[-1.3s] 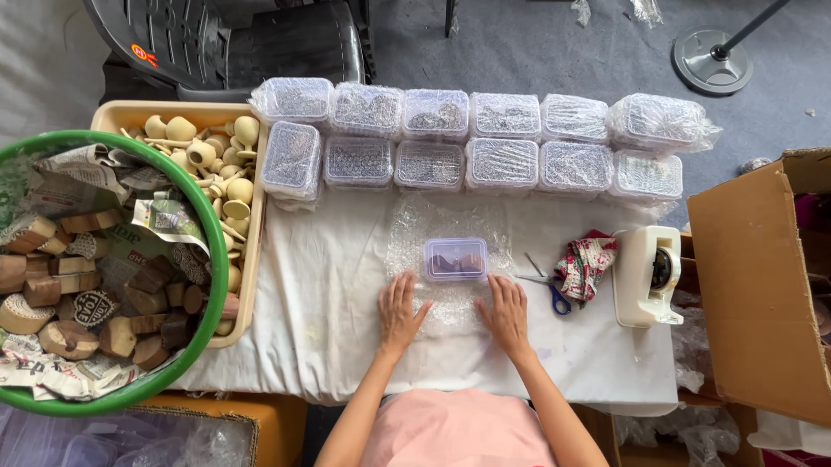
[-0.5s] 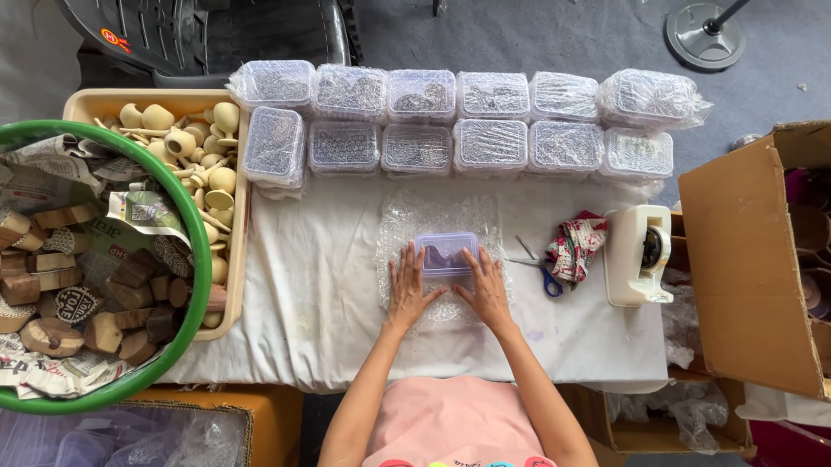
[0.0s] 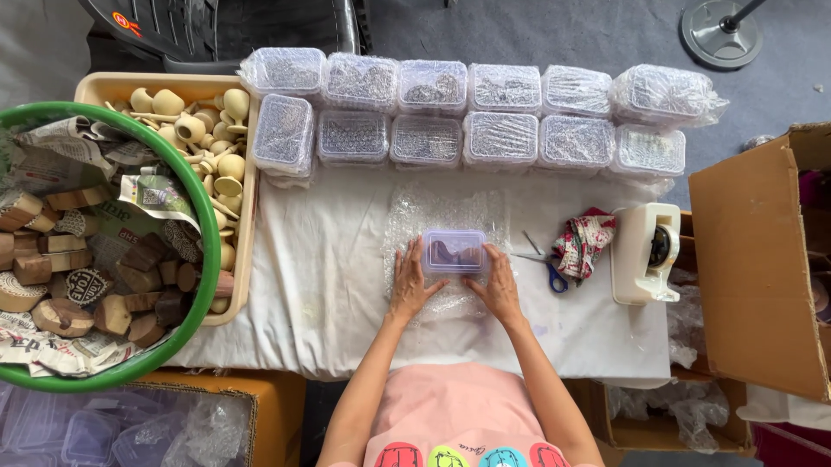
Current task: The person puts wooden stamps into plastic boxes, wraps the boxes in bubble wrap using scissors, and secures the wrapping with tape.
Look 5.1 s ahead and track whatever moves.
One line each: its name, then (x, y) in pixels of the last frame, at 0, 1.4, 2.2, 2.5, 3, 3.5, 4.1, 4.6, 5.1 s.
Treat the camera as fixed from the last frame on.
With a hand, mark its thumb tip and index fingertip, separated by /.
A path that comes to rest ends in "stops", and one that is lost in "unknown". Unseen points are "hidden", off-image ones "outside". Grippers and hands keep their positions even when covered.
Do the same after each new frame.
blue-handled scissors: (547, 261) (547, 261) (547, 261) (547, 261) (565, 260) (579, 290) (534, 283) (516, 293) (519, 291)
red floral cloth: (583, 243) (581, 233) (630, 338) (644, 347) stops
left hand: (447, 281)/(424, 241) (389, 319)/(391, 306) (422, 312)/(426, 300) (497, 329)/(501, 315) (520, 349)/(518, 339) (540, 353)/(534, 325) (409, 325)/(392, 315) (401, 316)/(398, 304) (415, 313)/(407, 307)
right hand: (465, 280)/(481, 244) (572, 257)/(589, 239) (610, 357)/(629, 346) (634, 327)/(658, 323) (581, 288)/(595, 259) (591, 314)/(609, 294) (525, 302)/(536, 287) (512, 313)/(527, 296) (518, 311)/(527, 298)

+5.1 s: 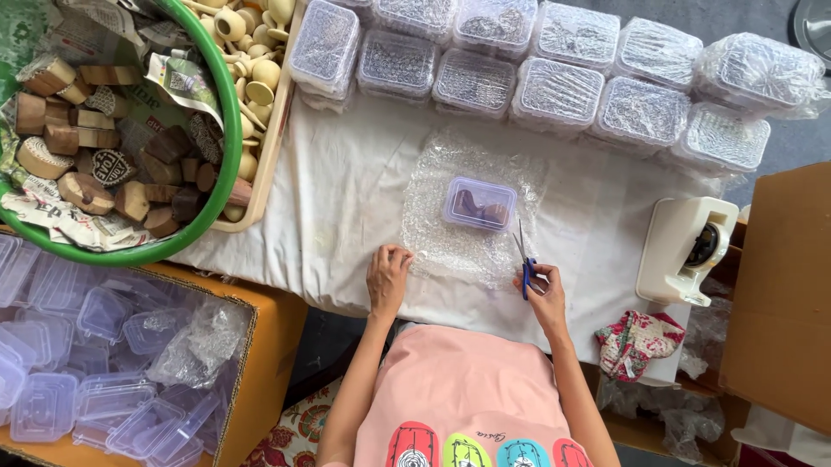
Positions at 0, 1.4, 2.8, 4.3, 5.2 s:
blue-handled scissors: (525, 259) (584, 270) (586, 287) (556, 279) (543, 275)
left hand: (413, 261)/(406, 254) (515, 276)/(517, 282) (521, 258)/(507, 255) (528, 284)/(525, 278) (522, 280)/(523, 281)
right hand: (519, 279)/(531, 268) (592, 297)/(609, 284) (596, 314)/(602, 302) (576, 289)/(579, 290) (560, 285)/(568, 286)

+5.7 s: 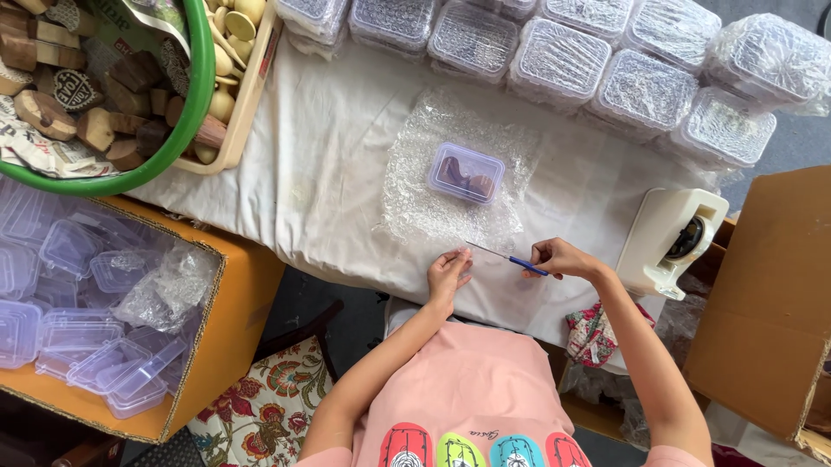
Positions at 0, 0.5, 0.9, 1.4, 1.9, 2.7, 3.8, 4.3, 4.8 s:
blue-handled scissors: (510, 258) (496, 251) (499, 252) (483, 246) (485, 244) (464, 240) (447, 238) (447, 240) (427, 234)
left hand: (467, 254)/(464, 253) (462, 253)/(462, 257) (449, 244)/(447, 243) (449, 245)/(450, 247) (435, 239)/(435, 241) (428, 240)/(428, 238) (417, 234)/(416, 233) (408, 231)/(411, 236) (409, 233)/(411, 239)
right hand: (523, 273)/(536, 273) (507, 264)/(521, 265) (512, 268)/(528, 267) (493, 262)/(512, 257) (497, 262)/(515, 256) (472, 257)/(493, 253) (455, 255)/(476, 251) (456, 257)/(479, 250) (436, 252)/(458, 246)

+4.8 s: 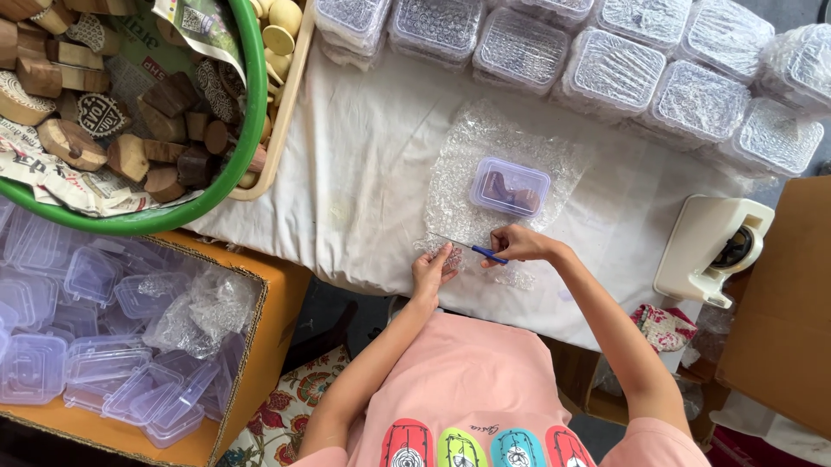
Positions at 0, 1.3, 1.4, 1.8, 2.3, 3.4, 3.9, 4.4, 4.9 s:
blue-handled scissors: (474, 248) (541, 279) (577, 278) (612, 255) (613, 258) stops
narrow bubble wrap strip: hidden (465, 264) (460, 258) (504, 264) (498, 265) (584, 310) (573, 310) (553, 298) (510, 291)
left hand: (448, 245)/(450, 250) (425, 249)/(427, 248) (425, 245)/(425, 243) (501, 283)/(500, 254) (487, 271)/(477, 251) (589, 330)/(586, 298) (565, 313)/(557, 306) (541, 307)/(543, 296) (506, 296)/(503, 291)
right hand: (483, 265)/(504, 258) (547, 294)/(561, 286) (580, 293)/(592, 288) (615, 282)/(647, 271) (640, 283)/(649, 280) (585, 307)/(573, 294) (586, 321)/(584, 308) (565, 305)/(562, 296) (515, 294)/(509, 288)

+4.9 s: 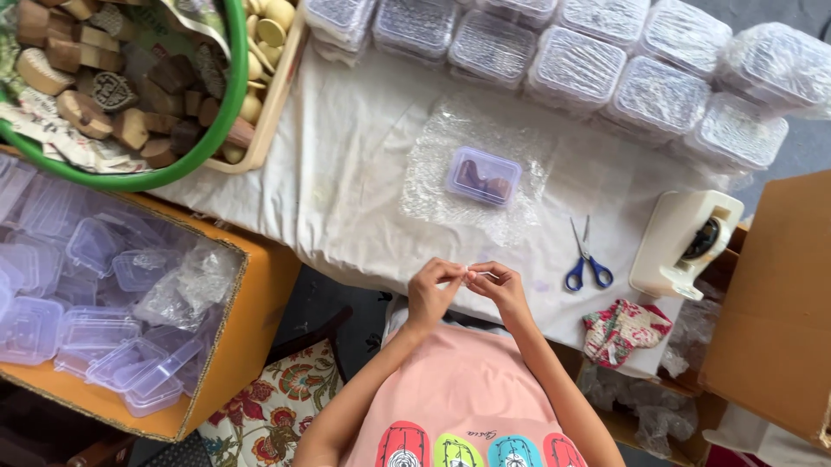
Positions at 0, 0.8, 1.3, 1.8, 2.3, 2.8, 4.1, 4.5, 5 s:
purple plastic box with wooden stamps: (483, 176) (483, 176) (483, 176) (483, 176) (483, 176) (483, 176) (476, 213) stops
bubble wrap sheet: (476, 173) (476, 173) (476, 173) (476, 173) (476, 173) (476, 173) (475, 206) stops
narrow bubble wrap strip: (467, 271) (276, 254) (155, 243) hidden hidden hidden hidden hidden hidden
left hand: (461, 274)/(459, 269) (280, 255)/(272, 249) (166, 244)/(154, 240) (178, 242)/(169, 228) (293, 209)/(295, 199) (391, 220)/(385, 195) (497, 231)/(500, 193) (497, 231)/(500, 194) (442, 135)/(428, 115)
right hand: (473, 276)/(469, 271) (369, 260)/(369, 257) (352, 261)/(352, 257) (347, 259)/(350, 254) (382, 251)/(385, 244) (516, 243)/(539, 237) (541, 203)/(558, 189) (543, 203)/(555, 189) (539, 182)/(563, 168)

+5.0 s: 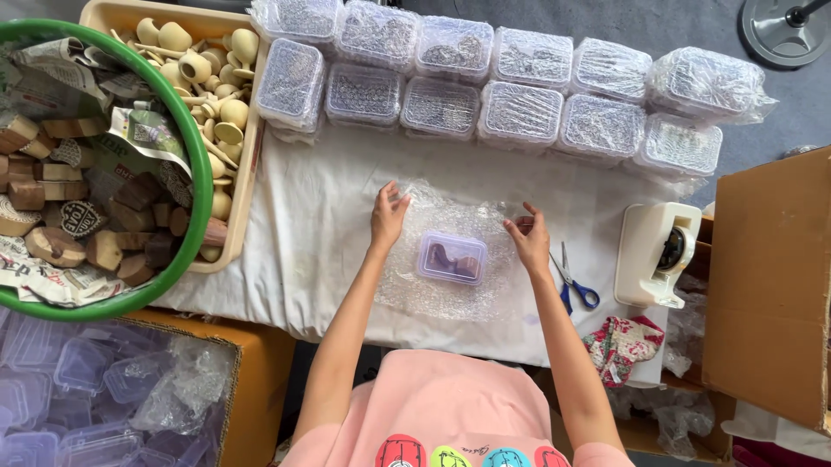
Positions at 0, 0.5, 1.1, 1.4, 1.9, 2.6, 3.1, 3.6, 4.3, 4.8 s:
blue-handled scissors: (569, 282) (569, 282) (569, 282) (566, 290) (567, 298) (491, 221) (436, 210) (431, 214) (533, 227) (551, 246)
small bubble wrap scrap: hidden hidden hidden hidden hidden hidden hidden hidden (184, 315) (193, 364)
left hand: (407, 196)/(391, 179) (404, 184)/(404, 182) (399, 192)/(405, 182) (412, 201)/(409, 175) (416, 190)/(412, 179) (422, 192)/(421, 188) (423, 193)/(421, 191) (424, 188)/(424, 186) (178, 301)/(172, 297) (214, 344)/(211, 344)
right hand: (506, 221)/(526, 204) (516, 210)/(516, 209) (558, 255)/(569, 240) (560, 301)/(582, 288) (563, 320)/(591, 312) (493, 245)/(510, 214) (444, 224)/(456, 197) (434, 223)/(451, 205) (515, 232)/(530, 233) (537, 258)/(549, 259)

